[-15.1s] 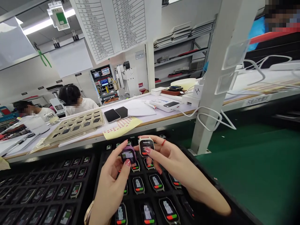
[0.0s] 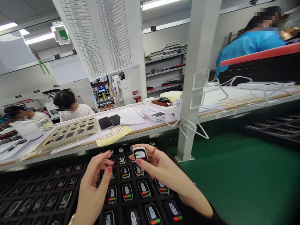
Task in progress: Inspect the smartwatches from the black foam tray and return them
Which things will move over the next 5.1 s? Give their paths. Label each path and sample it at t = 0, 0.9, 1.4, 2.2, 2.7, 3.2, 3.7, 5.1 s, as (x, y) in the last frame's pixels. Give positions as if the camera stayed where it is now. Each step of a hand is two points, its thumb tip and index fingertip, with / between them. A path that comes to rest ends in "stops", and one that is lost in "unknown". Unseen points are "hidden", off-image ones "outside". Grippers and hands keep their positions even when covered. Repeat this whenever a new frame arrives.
purple smartwatch: hidden (112, 159) (112, 159) (112, 159) (112, 159) (112, 159) hidden (119, 165)
silver smartwatch: (140, 154) (145, 144) (144, 143) (141, 145) (142, 149) (152, 166) (154, 167) hidden
silver smartwatch: (146, 155) (146, 155) (146, 155) (146, 155) (146, 155) (146, 155) (146, 155) (132, 162)
left hand: (109, 165)/(109, 153) (79, 165)/(78, 160) (82, 164)/(81, 160) (85, 164)/(84, 159) (89, 165)/(90, 161) (116, 155)/(118, 155) (123, 156)/(122, 152) (118, 165)/(120, 154)
right hand: (134, 155)/(131, 148) (147, 137)/(139, 138) (145, 140)/(138, 138) (140, 149)/(136, 137) (140, 156)/(139, 139) (153, 171)/(149, 163) (142, 152)/(143, 149) (127, 159)/(127, 154)

